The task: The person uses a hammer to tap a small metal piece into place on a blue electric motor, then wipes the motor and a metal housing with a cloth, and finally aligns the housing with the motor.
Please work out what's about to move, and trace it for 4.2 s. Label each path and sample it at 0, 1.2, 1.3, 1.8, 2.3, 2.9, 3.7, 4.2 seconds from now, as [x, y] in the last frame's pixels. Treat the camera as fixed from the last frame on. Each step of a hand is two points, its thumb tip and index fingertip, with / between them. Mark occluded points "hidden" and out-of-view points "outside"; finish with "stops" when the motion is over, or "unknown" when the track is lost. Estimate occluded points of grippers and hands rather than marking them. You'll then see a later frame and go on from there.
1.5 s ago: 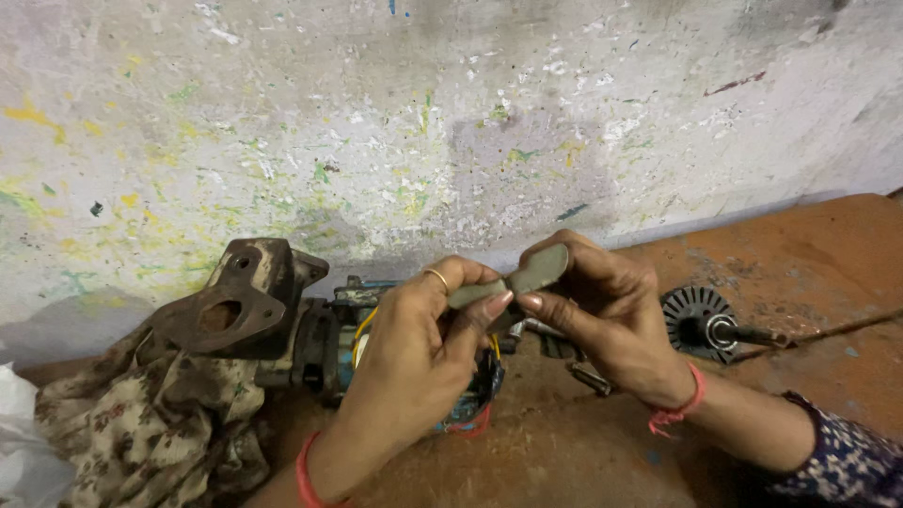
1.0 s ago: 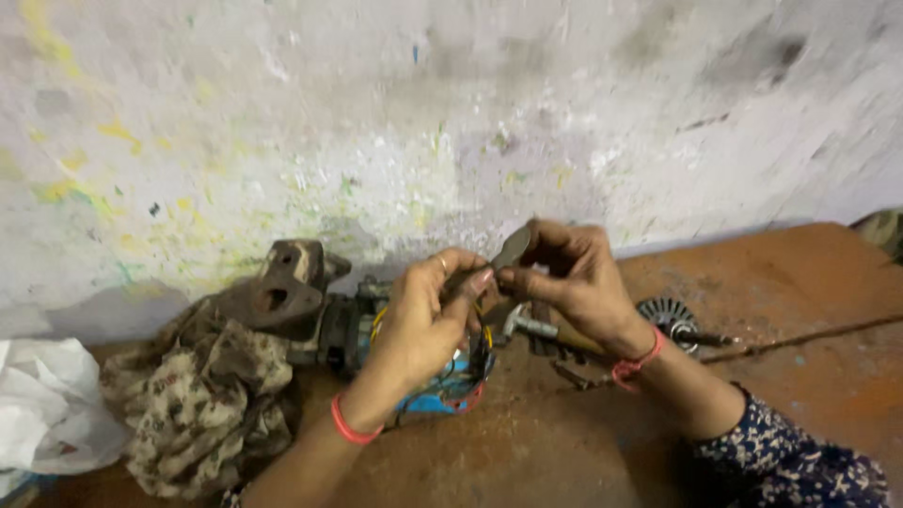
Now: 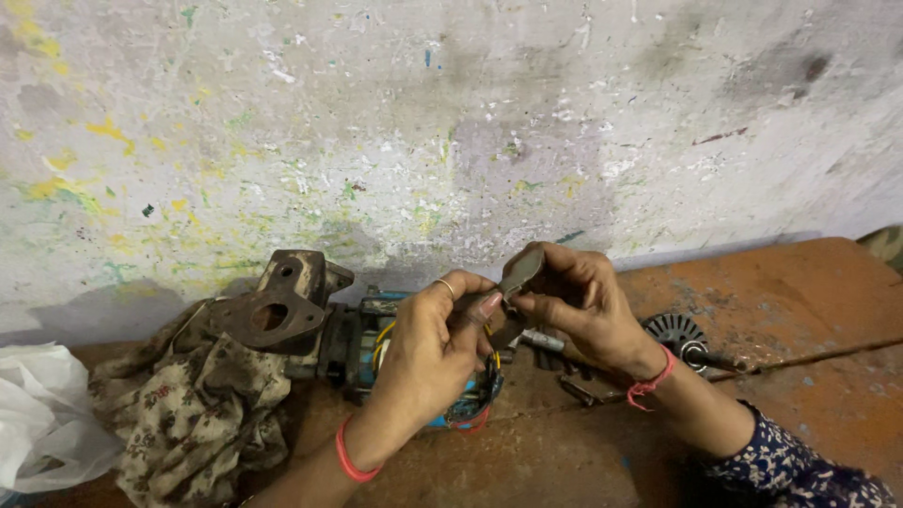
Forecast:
small metal fan blade: [508, 286] [506, 294] [505, 292] [508, 291] [508, 296] [530, 338] [509, 306] [488, 301]
left hand: [497, 303]/[499, 301] [488, 310]/[501, 301] [486, 311]/[499, 298] [482, 315]/[496, 294] [481, 315]/[498, 299] [513, 320]/[508, 310] [512, 315]/[508, 308] [512, 315]/[427, 248]
right hand: [520, 306]/[512, 289] [511, 303]/[506, 298] [516, 306]/[509, 293] [522, 307]/[511, 294] [519, 306]/[510, 298] [550, 347]/[536, 314] [536, 309]/[528, 279] [534, 292]/[540, 280]

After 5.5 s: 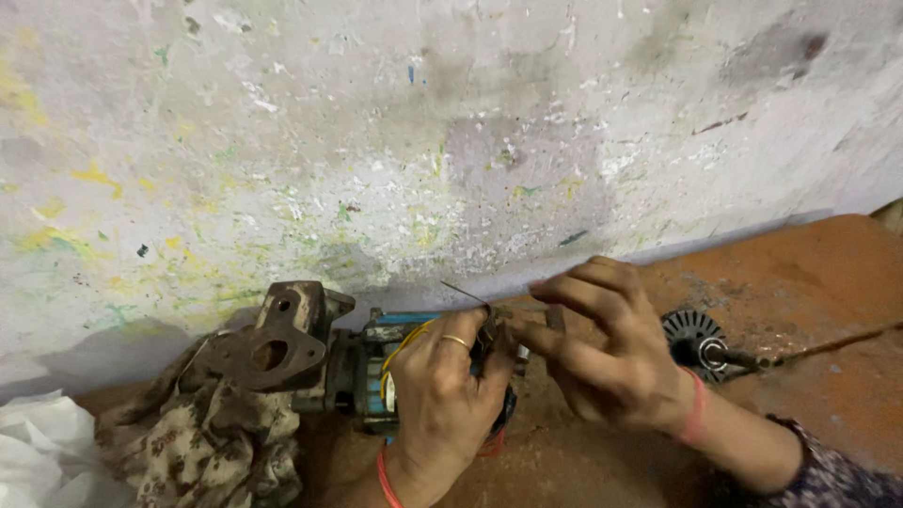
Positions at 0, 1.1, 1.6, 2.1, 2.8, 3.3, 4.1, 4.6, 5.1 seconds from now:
right hand: [549, 344]/[524, 323] [524, 341]/[514, 318] [528, 337]/[513, 314] [526, 347]/[512, 324] [527, 340]/[513, 320] [526, 353]/[509, 326] [523, 344]/[511, 325] stops

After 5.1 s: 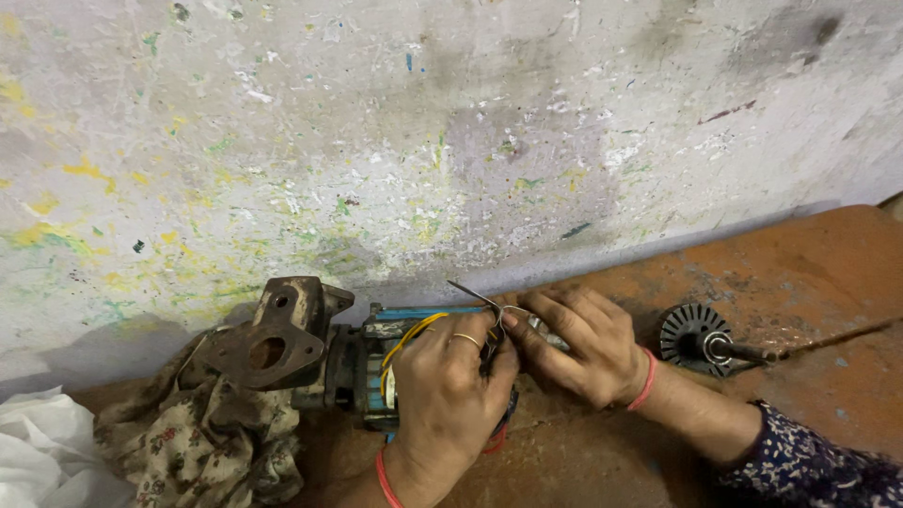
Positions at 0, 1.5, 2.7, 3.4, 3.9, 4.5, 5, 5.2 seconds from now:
small metal fan blade: [501, 315] [498, 295] [537, 338] [533, 350] [527, 351] stops
blue electric motor with rusty pump housing: [378, 370] [378, 370] [378, 370] [424, 365] stops
left hand: [507, 340]/[492, 324] [499, 333]/[488, 282] [484, 300]/[460, 283] [487, 307]/[463, 299] stops
right hand: [523, 342]/[512, 310] [525, 349]/[517, 315] [553, 359]/[558, 339] [539, 391]/[536, 353] [548, 384]/[540, 351] [548, 385]/[533, 354] [550, 385]/[533, 349] [554, 386]/[525, 346]

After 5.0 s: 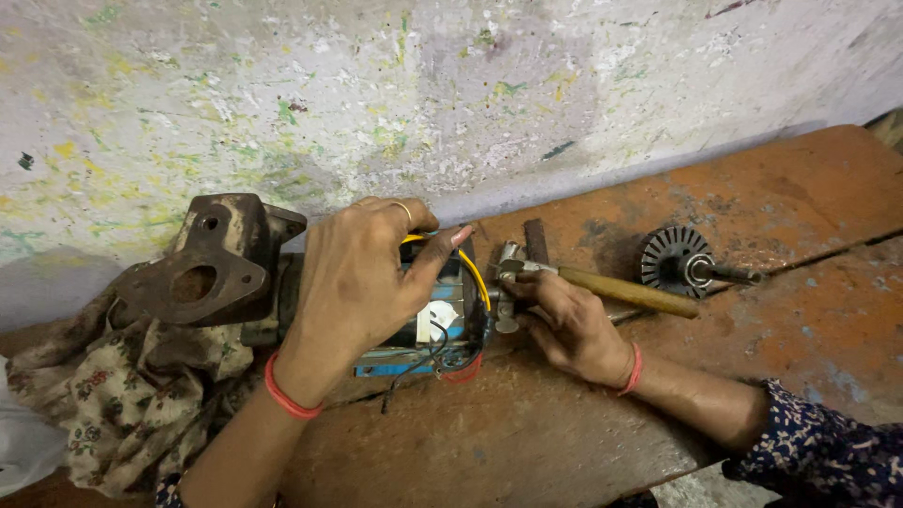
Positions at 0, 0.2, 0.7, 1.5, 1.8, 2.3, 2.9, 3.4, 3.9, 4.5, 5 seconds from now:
small metal fan blade: [506, 286] [508, 286] [501, 260] [499, 249] stops
blue electric motor with rusty pump housing: [385, 306] [387, 306] [390, 292] [394, 289] stops
hammer with wooden handle: [602, 285] [602, 285] [602, 285] [602, 285] [602, 285] [602, 285] [608, 285] [597, 320] [573, 323] stops
right hand: [533, 320]/[516, 283] [537, 321]/[508, 280] [524, 279]/[509, 247] [498, 266]/[502, 261] [496, 263]/[507, 260] [495, 269]/[510, 263] [588, 285]/[567, 260] [591, 269]/[570, 285] [558, 286]/[543, 296] [554, 286]/[545, 301] [552, 283]/[546, 305]

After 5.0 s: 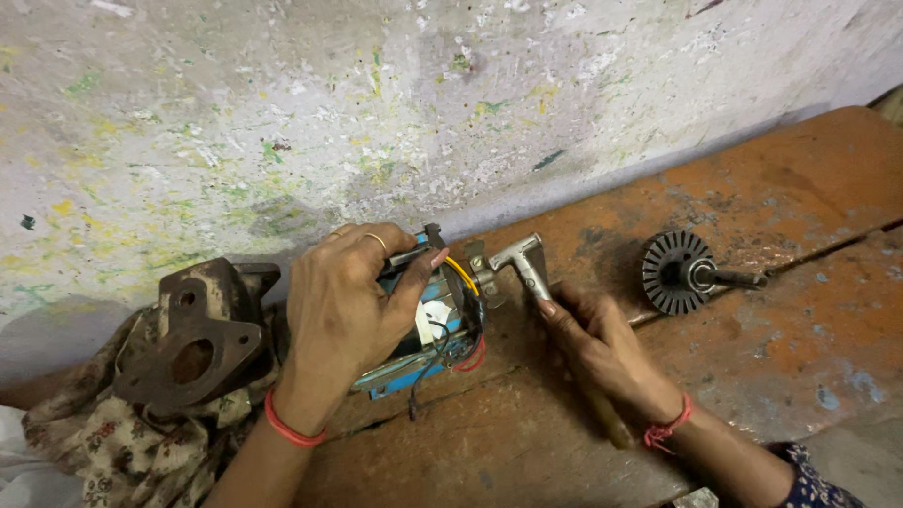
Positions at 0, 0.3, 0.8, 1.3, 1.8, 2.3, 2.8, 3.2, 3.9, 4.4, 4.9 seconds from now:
blue electric motor with rusty pump housing: [378, 320] [380, 320] [381, 320] [380, 320] [379, 317] [381, 312] [381, 317] [380, 321] [376, 323] [383, 337] [376, 343]
hammer with wooden handle: [566, 337] [567, 337] [568, 333] [562, 338] [568, 340] [571, 361] [579, 334] [555, 339] [560, 337] [576, 388] [570, 342]
left hand: [439, 255]/[410, 253] [439, 257]/[412, 253] [442, 255]/[412, 252] [442, 257]/[411, 254] [440, 254]/[410, 251] [442, 251]/[412, 248] [437, 253]/[412, 249] [441, 253]/[411, 251] [437, 261]/[411, 254] [451, 268]/[408, 256] [413, 260]/[386, 219]
right hand: [542, 302]/[538, 324] [539, 307]/[537, 328] [545, 300]/[536, 312] [541, 302]/[541, 324] [549, 309]/[538, 321] [548, 325]/[543, 344] [563, 294]/[549, 303] [537, 298]/[524, 313] [534, 302]/[536, 326] [547, 340]/[542, 355] [553, 292]/[539, 309]

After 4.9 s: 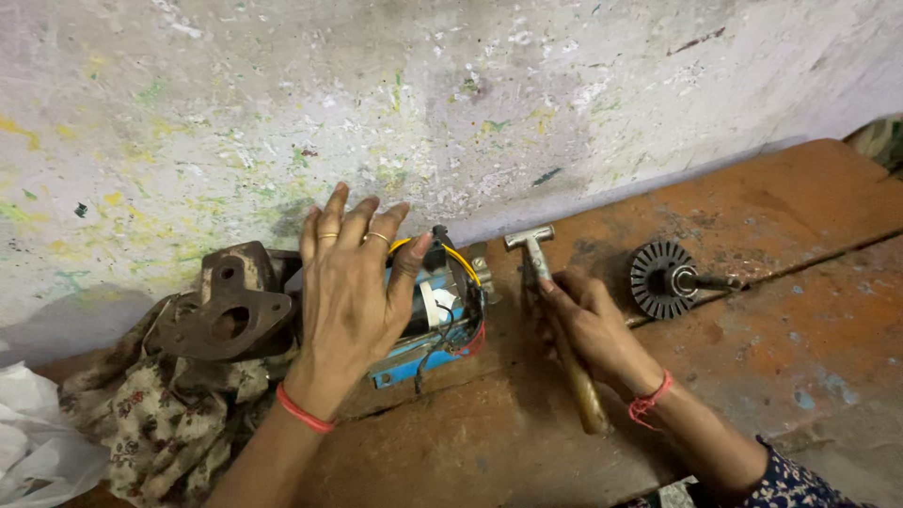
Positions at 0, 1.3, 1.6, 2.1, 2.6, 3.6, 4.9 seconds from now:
hammer with wooden handle: [560, 327] [554, 342] [548, 337] [564, 346] [561, 364] [551, 338] [547, 330]
left hand: [425, 238]/[401, 207] [470, 311]/[412, 235] [468, 313]/[411, 237] [465, 306]/[413, 243] [464, 304]/[410, 235] stops
right hand: [545, 282]/[532, 299] [527, 300]/[526, 321] [529, 290]/[522, 308] [545, 303]/[532, 316] [541, 322]/[529, 330] [530, 291]/[513, 307] [519, 287]/[518, 309]

